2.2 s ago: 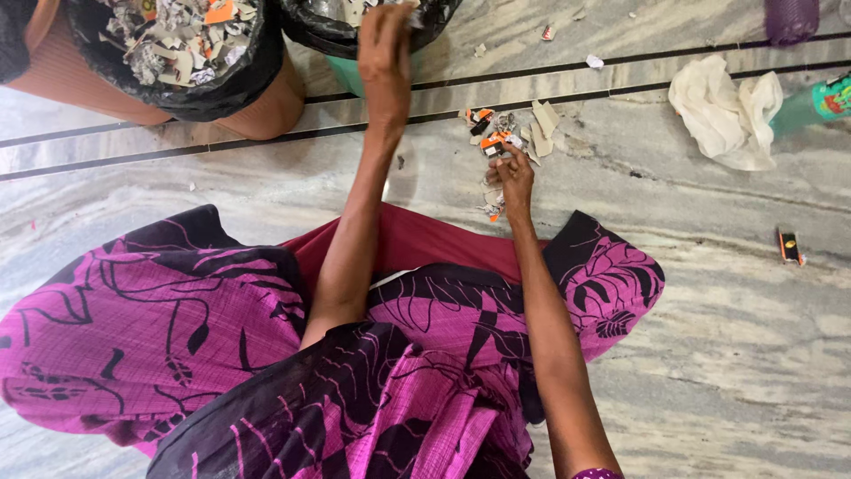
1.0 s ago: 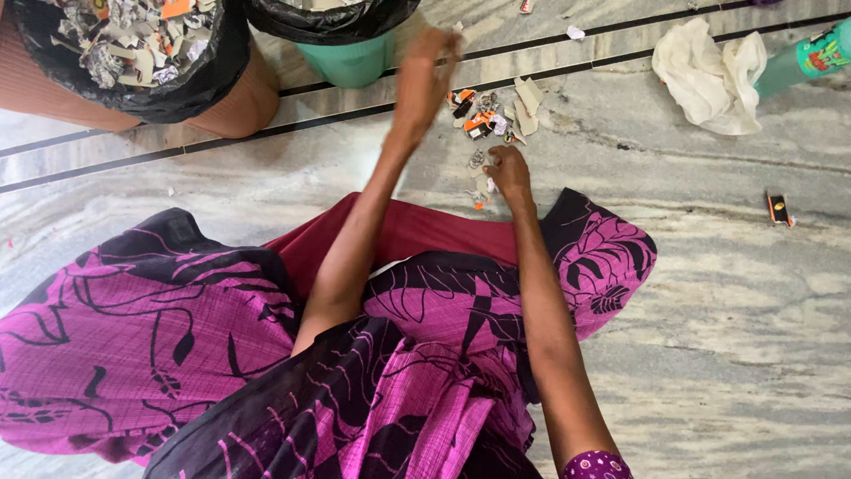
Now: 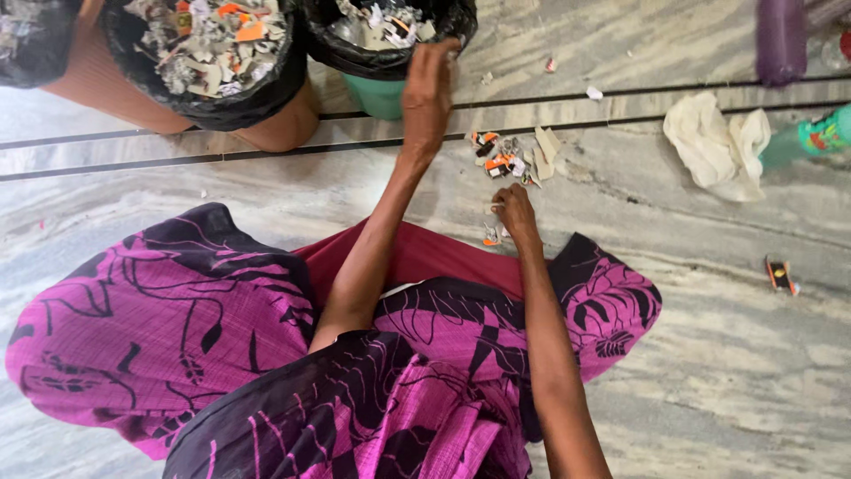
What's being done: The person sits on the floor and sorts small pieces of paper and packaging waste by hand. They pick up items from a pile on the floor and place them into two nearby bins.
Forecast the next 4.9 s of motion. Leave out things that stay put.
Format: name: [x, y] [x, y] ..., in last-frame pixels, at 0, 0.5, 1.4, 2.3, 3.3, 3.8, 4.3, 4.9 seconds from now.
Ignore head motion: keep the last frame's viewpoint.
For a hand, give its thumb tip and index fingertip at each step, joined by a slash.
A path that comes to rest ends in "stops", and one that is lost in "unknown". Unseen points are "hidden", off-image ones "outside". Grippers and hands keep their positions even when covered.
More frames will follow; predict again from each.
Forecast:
small orange and black scrap: [489, 241] [489, 241] [489, 241] [489, 241] [489, 241] [489, 241] [489, 241] [490, 195]
crumpled white paper: [504, 230] [504, 230] [509, 233] [464, 157] [464, 157] [464, 157] [464, 157] [465, 166]
left hand: [447, 66]/[453, 43] [392, 57]/[393, 27] [488, 256]/[490, 255] [482, 190]/[482, 175] [486, 170]/[484, 165] [380, 40]/[377, 9] [433, 76]/[435, 56] [465, 177]/[472, 167]
right hand: [494, 209]/[497, 202] [493, 100]/[498, 104] [517, 233]/[520, 255] [505, 200]/[510, 181] [518, 188]/[515, 181] [430, 40]/[424, 15] [500, 167]/[499, 160] [495, 201]/[495, 189]

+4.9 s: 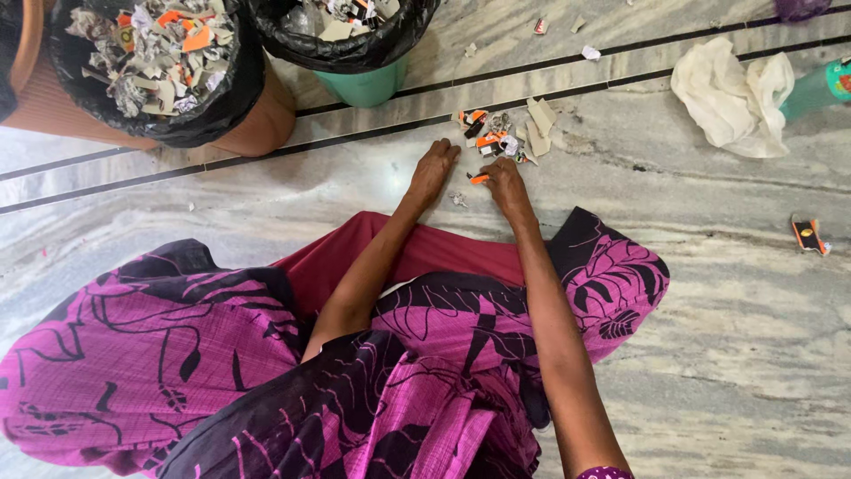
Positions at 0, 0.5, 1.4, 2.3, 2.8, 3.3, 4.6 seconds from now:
small orange and black scrap: [479, 178] [476, 180] [374, 25] hidden hidden hidden hidden
crumpled white paper: [448, 151] [450, 159] [344, 20] [344, 14] [344, 14] [344, 14] hidden
crumpled white printed paper: [509, 145] [509, 145] [509, 145] [509, 145] [509, 145] [509, 145] [342, 28]
left hand: [448, 163]/[454, 152] [448, 164]/[447, 158] [342, 38]/[325, 6] [419, 68]/[418, 44] [451, 125]/[457, 116] [451, 146]/[455, 138] [322, 41]/[316, 18]
right hand: [483, 184]/[482, 171] [484, 179]/[481, 174] [386, 23]/[383, 12] [452, 204]/[446, 198] [528, 168]/[540, 145] [512, 172]/[514, 162] [361, 33]/[354, 5]

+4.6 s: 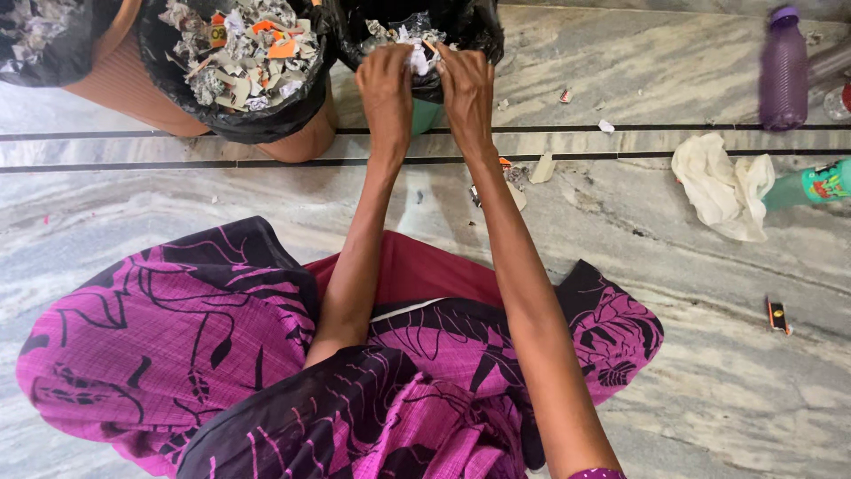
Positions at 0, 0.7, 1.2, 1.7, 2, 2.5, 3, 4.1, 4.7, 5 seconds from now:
grey cardboard piece with orange face: [516, 197] [516, 197] [510, 200] [535, 198] [522, 199] [484, 77] [449, 37] stops
orange and black lettered matchbox piece: [476, 197] [476, 197] [495, 197] [482, 203] [482, 203] [482, 203] [482, 203] [488, 197] [448, 67] [407, 45]
crumpled white printed paper: [419, 59] [415, 41] [415, 41] [415, 41] [415, 41] [415, 41] hidden hidden hidden hidden
left hand: [408, 67]/[408, 46] [459, 81]/[465, 64] [489, 206]/[496, 190] [483, 184]/[485, 179] [491, 169]/[495, 163] [438, 87]/[438, 79] [428, 74]/[418, 43] [482, 203]/[485, 196] [433, 94]/[444, 57] [384, 75]/[393, 26]
right hand: [442, 67]/[441, 42] [554, 201]/[557, 190] [509, 214]/[517, 196] [544, 205]/[548, 189] [537, 199]/[542, 182] [490, 105]/[489, 82] [436, 91]/[442, 49] [514, 210]/[513, 198] [504, 110]/[505, 97] [429, 54]/[428, 39]

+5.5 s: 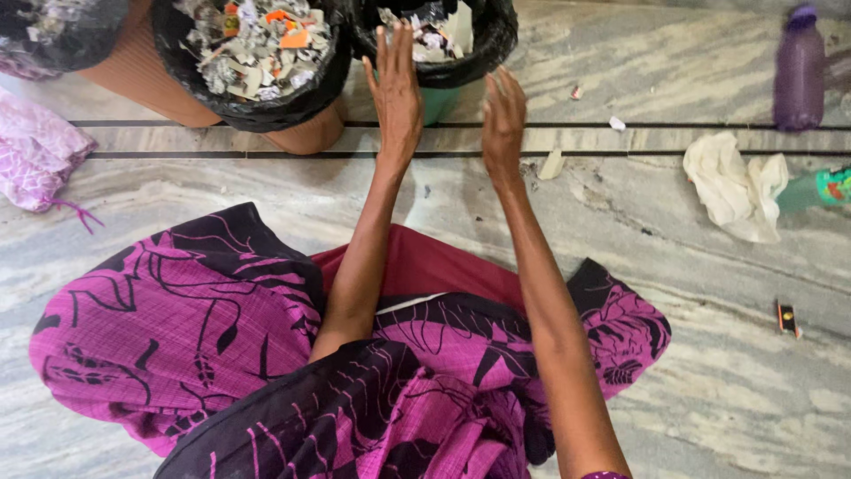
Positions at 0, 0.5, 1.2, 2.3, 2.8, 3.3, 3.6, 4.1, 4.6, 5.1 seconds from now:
left hand: [404, 73]/[409, 24] [510, 158]/[522, 142] [491, 202]/[499, 193] [496, 195]/[502, 185] [494, 206]/[496, 200] [495, 206]/[498, 199] [495, 203]/[502, 193] [445, 68]/[451, 49] [428, 66]/[425, 32] [495, 123]/[499, 93]
right hand: [489, 107]/[490, 81] [560, 202]/[559, 192] [528, 205]/[529, 200] [541, 199]/[541, 192] [506, 214]/[504, 202] [516, 211]/[509, 201] [521, 206]/[515, 196] [478, 64]/[475, 45] [459, 93]/[464, 61] [561, 187]/[583, 171]

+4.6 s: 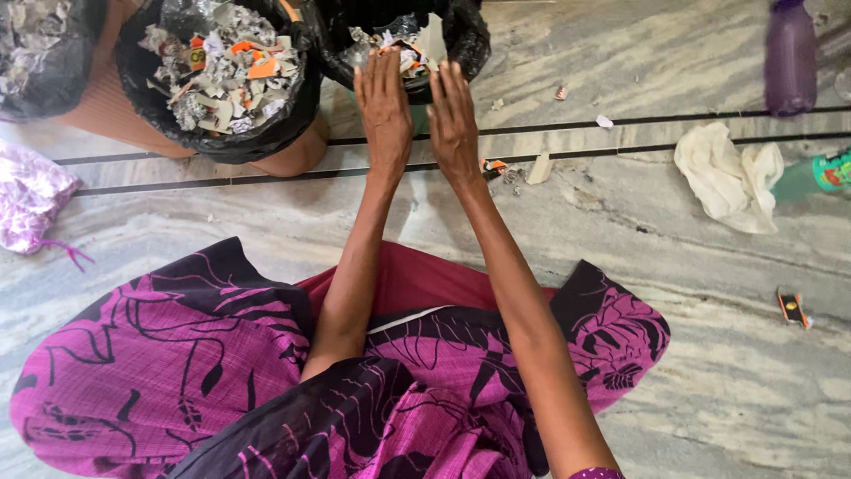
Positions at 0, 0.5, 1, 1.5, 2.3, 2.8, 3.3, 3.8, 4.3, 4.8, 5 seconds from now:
beige cardboard strip: [539, 168] [539, 168] [539, 168] [539, 168] [539, 168] [539, 168] [519, 222] [520, 216] [482, 204] [514, 223] [524, 219]
torn black and orange wrapper: [493, 169] [493, 169] [493, 169] [504, 171] [519, 174] [505, 178] stops
small white paper ball: [604, 121] [604, 121] [604, 121] [570, 143] [518, 178] [525, 173] stops
left hand: [399, 83]/[393, 50] [471, 135]/[471, 106] [483, 193]/[474, 165] [517, 131]/[501, 104] [515, 163]/[517, 156] [500, 190]/[496, 186] [512, 198]/[511, 197] [507, 183]/[508, 190] [471, 177]/[472, 181] [503, 187]/[503, 184] [507, 202]/[506, 200]
right hand: [433, 107]/[434, 75] [548, 190]/[569, 172] [545, 180]/[557, 162] [594, 101]/[621, 90] [529, 179]/[525, 167] [517, 209]/[524, 191] [516, 206]/[520, 202] [517, 209]/[515, 206] [523, 205]/[524, 204] [501, 210]/[503, 213] [510, 211]/[509, 204]

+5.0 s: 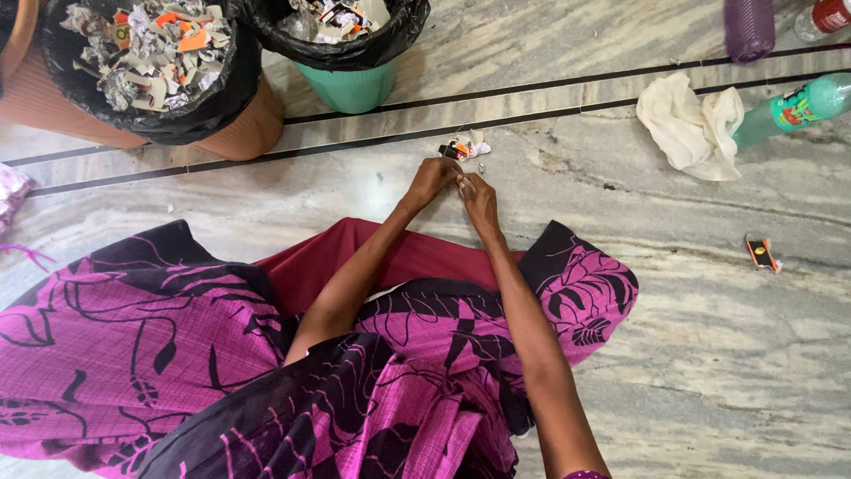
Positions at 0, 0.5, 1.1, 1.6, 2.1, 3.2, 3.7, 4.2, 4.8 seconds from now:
beige cardboard strip: [464, 185] [460, 177] [476, 178] [466, 182] [475, 180] [485, 166] [377, 36] hidden hidden
left hand: [459, 175]/[458, 174] [460, 166]/[462, 171] [475, 186]/[472, 183] [461, 183]/[454, 183] [475, 171]/[479, 179] [444, 127]/[447, 120] [300, 50]/[292, 32] [322, 46]/[312, 12] [369, 71]/[355, 36]
right hand: [463, 184]/[461, 178] [465, 181]/[465, 177] [486, 171]/[477, 168] [463, 181]/[463, 177] [480, 170]/[480, 171] [483, 164]/[489, 161] [374, 46]/[376, 36] [389, 73]/[388, 43] [487, 181]/[486, 172]

